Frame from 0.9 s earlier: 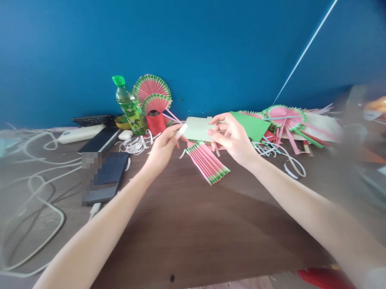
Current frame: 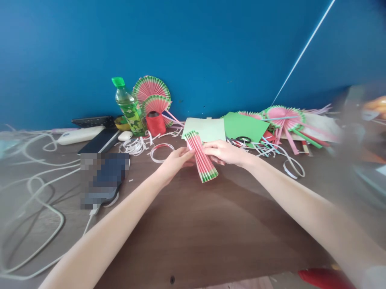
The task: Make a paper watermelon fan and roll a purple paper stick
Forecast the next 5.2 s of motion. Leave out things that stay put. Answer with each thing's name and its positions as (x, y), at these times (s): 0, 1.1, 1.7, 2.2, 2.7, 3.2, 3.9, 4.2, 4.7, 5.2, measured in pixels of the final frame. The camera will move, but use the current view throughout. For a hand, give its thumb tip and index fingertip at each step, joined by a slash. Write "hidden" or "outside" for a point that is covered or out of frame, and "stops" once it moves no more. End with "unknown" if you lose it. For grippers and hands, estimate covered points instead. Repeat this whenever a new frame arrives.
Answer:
pink pleated paper with green edges: (201, 157) (201, 164) (201, 164) (201, 164) (202, 164) (202, 164) (203, 166) (203, 166) (201, 167) (199, 169)
left hand: (196, 150)/(198, 152) (209, 160)/(206, 150) (209, 160)/(206, 150) (208, 160)/(206, 150) (209, 160)/(205, 149) (210, 160)/(204, 149) (211, 164)/(206, 150) (210, 165)/(207, 149) (211, 161)/(211, 156) (206, 157)/(211, 161)
right hand: (202, 152)/(208, 159) (201, 148)/(198, 134) (203, 148)/(198, 133) (202, 149)/(197, 134) (201, 150)/(197, 135) (203, 147)/(197, 134) (204, 143)/(201, 135) (204, 140)/(206, 126) (207, 137)/(208, 128) (207, 139)/(208, 132)

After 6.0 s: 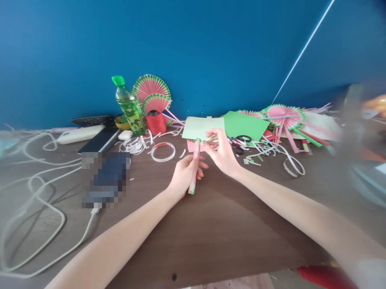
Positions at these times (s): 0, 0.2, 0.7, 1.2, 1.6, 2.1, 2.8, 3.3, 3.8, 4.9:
left hand: (202, 155)/(204, 160) (202, 157)/(203, 161) (203, 161)/(203, 166) (202, 162)/(203, 168) (203, 162)/(204, 168) (204, 158)/(206, 162) (203, 160)/(205, 167) (205, 158)/(207, 163) (204, 156)/(207, 162) (201, 158)/(204, 164)
right hand: (202, 145)/(204, 136) (201, 151)/(198, 155) (200, 158)/(196, 164) unknown

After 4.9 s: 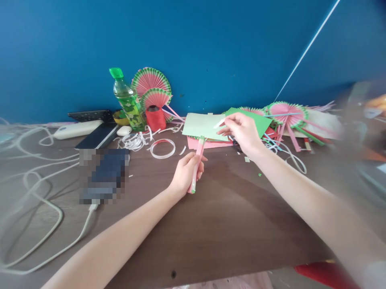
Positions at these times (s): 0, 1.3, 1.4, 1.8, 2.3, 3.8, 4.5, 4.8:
pink pleated paper with green edges: (197, 164) (200, 153) (201, 149) (200, 144) stops
left hand: (201, 155)/(205, 161) (204, 151)/(206, 157) (204, 151)/(205, 155) (199, 151)/(195, 153) (192, 149)/(193, 154) (195, 150)/(194, 155) (191, 153)/(193, 158) (193, 151)/(194, 156)
right hand: (224, 121)/(222, 124) (199, 144)/(197, 155) (200, 142)/(197, 151) (198, 148)/(198, 150) (198, 146)/(196, 150) (196, 149)/(195, 153) (196, 152)/(195, 157) (196, 149)/(193, 153)

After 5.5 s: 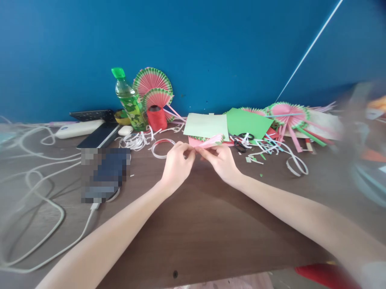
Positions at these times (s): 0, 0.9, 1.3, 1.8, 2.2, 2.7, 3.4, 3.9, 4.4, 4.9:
pink pleated paper with green edges: (201, 146) (201, 149) (202, 146) (204, 143) (210, 138) (199, 148) (198, 151) (198, 150) (197, 151) (195, 153)
white tape backing strip: hidden hidden hidden (191, 148) (155, 132) (181, 137) (159, 132) (157, 131) hidden hidden
left hand: (193, 152)/(195, 157) (192, 153)/(195, 156) (193, 152)/(194, 155) (187, 152)/(189, 153) (157, 137)/(157, 139) (179, 142)/(184, 142) (159, 135)/(164, 138) (156, 136)/(166, 132) (198, 153)/(196, 155) (194, 149)/(193, 156)
right hand: (197, 149)/(196, 154) (199, 153)/(199, 157) (199, 150)/(196, 153) (205, 143)/(203, 147) (212, 136)/(212, 142) (202, 146)/(202, 149) (200, 148)/(200, 151) (200, 148)/(200, 152) (197, 149)/(198, 153) (196, 151)/(199, 156)

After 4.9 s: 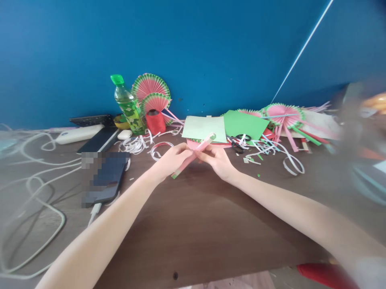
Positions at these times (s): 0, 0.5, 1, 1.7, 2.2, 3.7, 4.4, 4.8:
pink pleated paper with green edges: (193, 156) (190, 158) (183, 154) (181, 154) (181, 154) (183, 157) stops
pink pleated paper with green edges: hidden hidden (198, 139) (194, 140) (195, 116) (199, 156) (197, 161) (201, 165)
left hand: (191, 152)/(191, 158) (194, 159)/(199, 164) (183, 145)/(189, 152) (182, 147)/(186, 149) (181, 147)/(183, 149) (182, 151)/(190, 151) (184, 151)/(189, 153) (185, 152)/(190, 155)
right hand: (193, 154)/(197, 159) (196, 152)/(197, 156) (213, 144)/(206, 144) (200, 142)/(199, 144) (215, 102)/(214, 102) (214, 150)/(202, 144) (203, 161)/(189, 153) (199, 163)/(189, 162)

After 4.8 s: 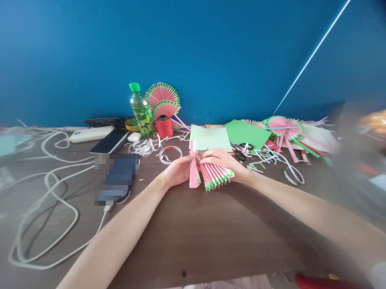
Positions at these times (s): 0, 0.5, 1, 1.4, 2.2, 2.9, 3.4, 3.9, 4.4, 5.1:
pink pleated paper with green edges: (194, 164) (194, 159) (191, 145) (190, 143) (196, 147) (198, 147) stops
pink pleated paper with green edges: (214, 169) (223, 137) (220, 143) (222, 142) (222, 144) (221, 144) (221, 144) stops
left hand: (195, 156)/(200, 159) (193, 153)/(199, 154) (195, 143)/(198, 142) (195, 141)/(200, 140) (198, 142)/(204, 143) (201, 143)/(205, 138) (202, 144)/(207, 138) (203, 146)/(207, 148) (204, 146)/(208, 144) (204, 147)/(210, 148)
right hand: (208, 168)/(199, 166) (210, 146)/(210, 145) (213, 147)/(208, 144) (210, 143)/(208, 144) (209, 147)/(206, 147) (208, 149)/(203, 146) (208, 149)/(204, 147) (207, 150)/(204, 149) (207, 149)/(204, 149) (208, 150)/(208, 154)

